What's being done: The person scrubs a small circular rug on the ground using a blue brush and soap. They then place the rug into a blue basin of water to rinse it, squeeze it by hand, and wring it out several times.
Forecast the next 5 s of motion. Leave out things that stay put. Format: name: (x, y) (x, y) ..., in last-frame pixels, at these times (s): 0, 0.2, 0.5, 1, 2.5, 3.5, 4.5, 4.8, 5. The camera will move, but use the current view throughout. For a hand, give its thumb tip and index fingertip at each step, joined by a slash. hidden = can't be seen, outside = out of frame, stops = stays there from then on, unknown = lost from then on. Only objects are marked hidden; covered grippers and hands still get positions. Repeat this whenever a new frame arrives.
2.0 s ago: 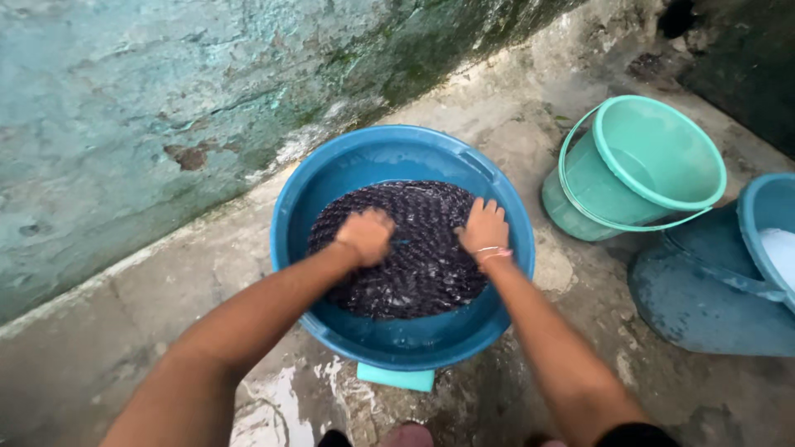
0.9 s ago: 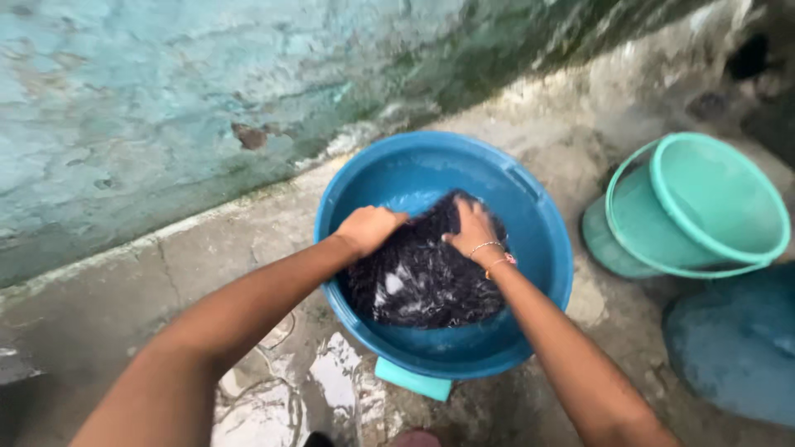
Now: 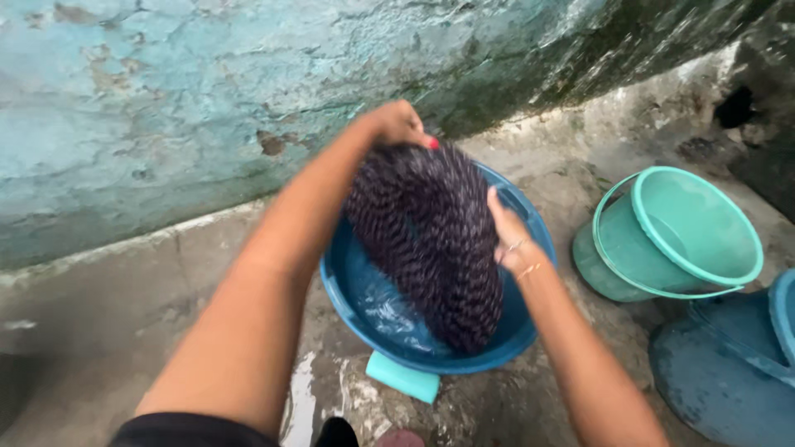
dark purple braided round rug: (431, 236) (440, 250) (440, 251) (429, 247) (431, 257) (441, 239) (432, 243) (436, 247) (435, 271)
left hand: (432, 148)/(417, 143) (436, 182)/(435, 156) (420, 226)/(401, 198) (426, 226)/(402, 198) (366, 190)/(376, 202) (414, 277)/(423, 227) (395, 307)/(413, 255) (398, 293)/(402, 275) (411, 258)/(409, 255)
right hand: (492, 193)/(472, 213) (488, 215)/(480, 231) (457, 247)/(508, 235) (441, 259)/(486, 243) (512, 235)/(506, 238) (433, 277)/(456, 239) (448, 310)/(448, 257) (457, 314)/(451, 289) (481, 280)/(473, 275)

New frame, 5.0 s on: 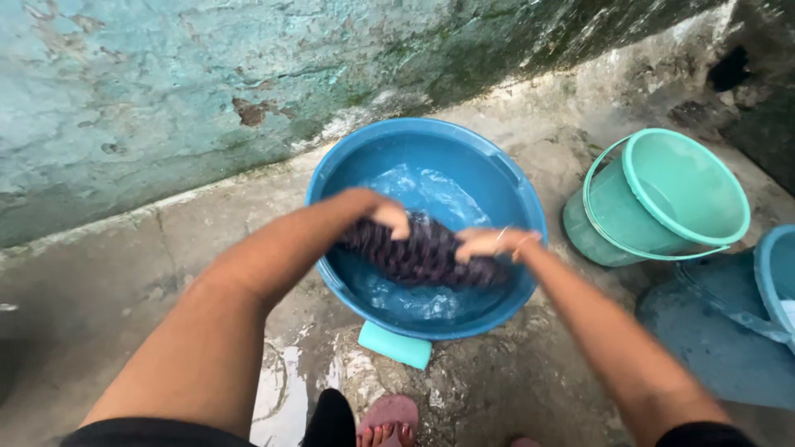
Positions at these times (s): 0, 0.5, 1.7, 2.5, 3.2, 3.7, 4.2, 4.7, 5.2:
dark purple braided round rug: (420, 252) (413, 239) (405, 238) (404, 212) (410, 226) (417, 228) (418, 244) (416, 234) (415, 249)
left hand: (394, 240)/(393, 236) (397, 195)/(390, 194) (387, 213)/(391, 195) (384, 164)/(385, 175) (386, 184)/(376, 157) (403, 210)/(397, 174) (402, 224)/(393, 201) (408, 199)/(416, 170) (420, 214)/(421, 187)
right hand: (467, 261)/(458, 255) (452, 211)/(456, 214) (425, 226)/(438, 193) (473, 194)/(466, 204) (439, 207)/(468, 191) (413, 227)/(438, 189) (431, 257)/(437, 227) (408, 202)/(420, 172) (413, 231)/(422, 194)

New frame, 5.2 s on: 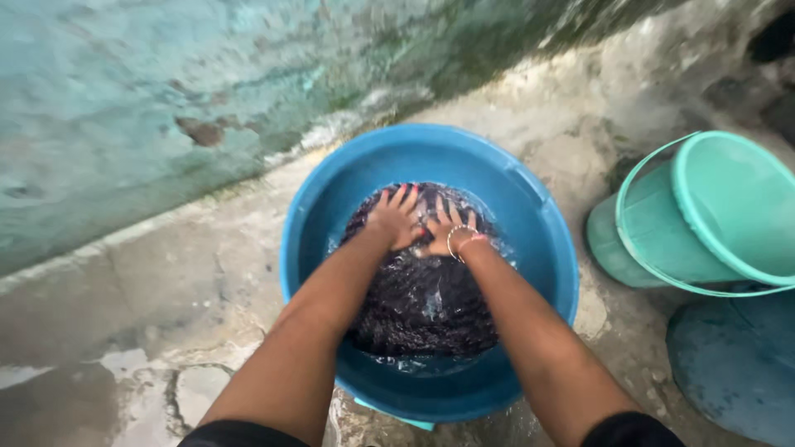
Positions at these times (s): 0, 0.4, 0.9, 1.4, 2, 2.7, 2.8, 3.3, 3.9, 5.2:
dark purple braided round rug: (420, 273) (424, 257) (424, 230) (421, 235) (426, 244) (424, 276) (425, 277) (429, 268) (425, 274) (410, 255)
left hand: (423, 232)/(423, 198) (407, 313)/(397, 246) (405, 273)/(402, 204) (411, 286)/(386, 235) (391, 170)/(392, 157) (396, 241)/(404, 232) (390, 246)/(399, 234) (402, 219)/(402, 191) (404, 237)/(406, 224) (421, 289)/(415, 268)
right hand: (417, 255)/(425, 206) (424, 314)/(445, 267) (419, 276)/(445, 226) (426, 280)/(446, 232) (453, 176)/(466, 149) (502, 271)/(489, 249) (499, 266)/(496, 251) (465, 215)/(461, 193) (451, 237)/(451, 236) (463, 275)/(459, 222)

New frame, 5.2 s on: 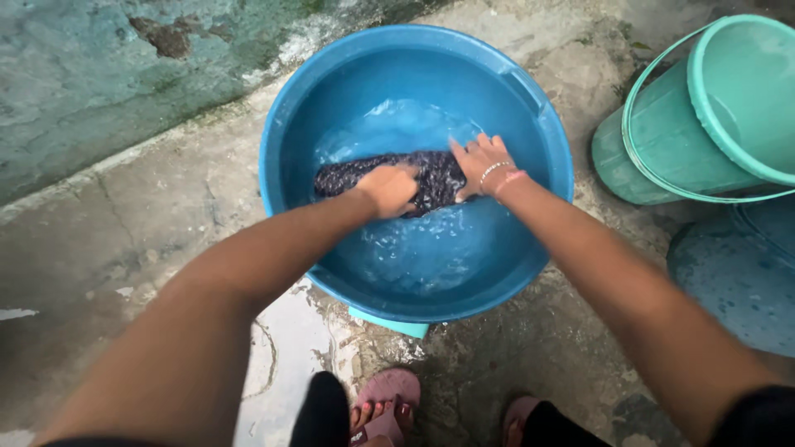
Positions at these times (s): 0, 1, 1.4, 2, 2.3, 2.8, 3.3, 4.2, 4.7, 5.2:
dark purple braided round rug: (404, 180) (433, 138) (425, 228) (441, 250) (444, 247) (462, 219) (461, 223) (524, 183) (486, 175) (490, 203)
left hand: (414, 213)/(408, 193) (446, 130)/(454, 124) (467, 181)/(472, 189) (504, 235)/(498, 230) (500, 238)/(492, 217) (497, 236)/(476, 194) (472, 209)/(478, 199) (442, 130)/(442, 129) (429, 76)/(444, 85) (465, 170)/(479, 155)
right hand: (457, 200)/(454, 145) (538, 169)/(511, 126) (510, 183)/(459, 169) (520, 220)/(512, 194) (520, 220)/(509, 193) (541, 143)/(539, 119) (512, 205)/(500, 190) (562, 81)/(574, 85) (572, 98)/(545, 90) (529, 139)/(483, 113)

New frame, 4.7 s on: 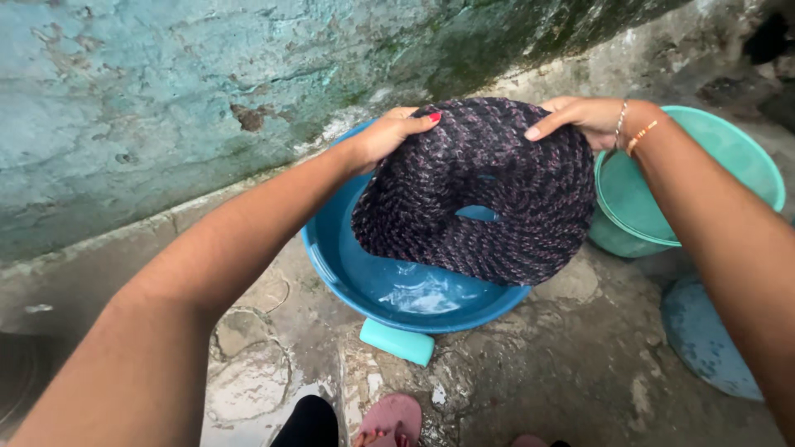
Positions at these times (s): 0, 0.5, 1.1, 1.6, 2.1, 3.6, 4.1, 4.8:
dark purple braided round rug: (478, 192) (482, 212) (474, 211) (470, 218) (469, 218) (455, 231) (455, 218) (489, 217)
left hand: (437, 118)/(448, 128) (460, 175)/(472, 175) (453, 187)/(453, 181) (460, 179)/(474, 163) (441, 214)/(454, 197) (453, 235)/(447, 217) (439, 214)/(448, 194) (469, 227)/(467, 211)
right hand: (536, 137)/(520, 137) (509, 167)/(476, 151) (496, 164)/(477, 149) (494, 199)/(485, 176) (485, 191)/(475, 180) (472, 228)/(477, 214) (466, 236)/(474, 236) (502, 229)/(500, 201)

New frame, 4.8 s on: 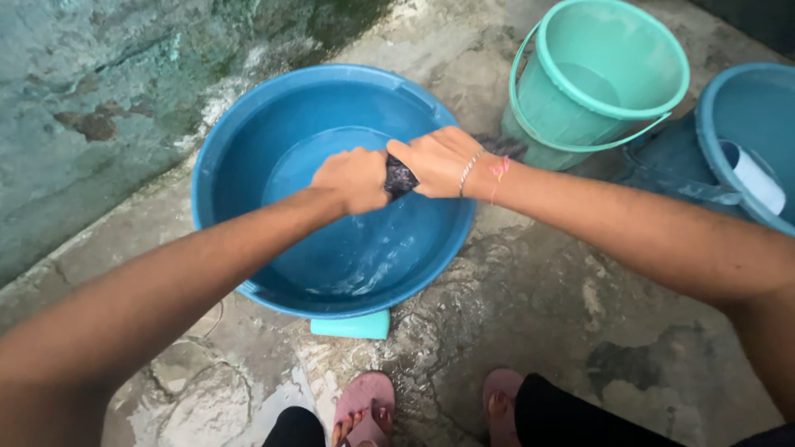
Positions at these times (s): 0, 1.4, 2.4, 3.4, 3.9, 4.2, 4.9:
dark purple braided round rug: (400, 175) (409, 163) (463, 119) (334, 116) (326, 165) (334, 141) (390, 163)
left hand: (382, 192)/(378, 175) (416, 182)/(406, 160) (414, 168)/(408, 53) (299, 85)/(324, 93) (325, 124)/(352, 143) (353, 159)/(338, 128) (413, 160)/(401, 109)
right hand: (417, 184)/(405, 156) (418, 158)/(426, 131) (477, 115)/(479, 85) (423, 146)/(445, 82) (427, 88)/(410, 28) (418, 107)/(408, 60) (443, 140)/(424, 98)

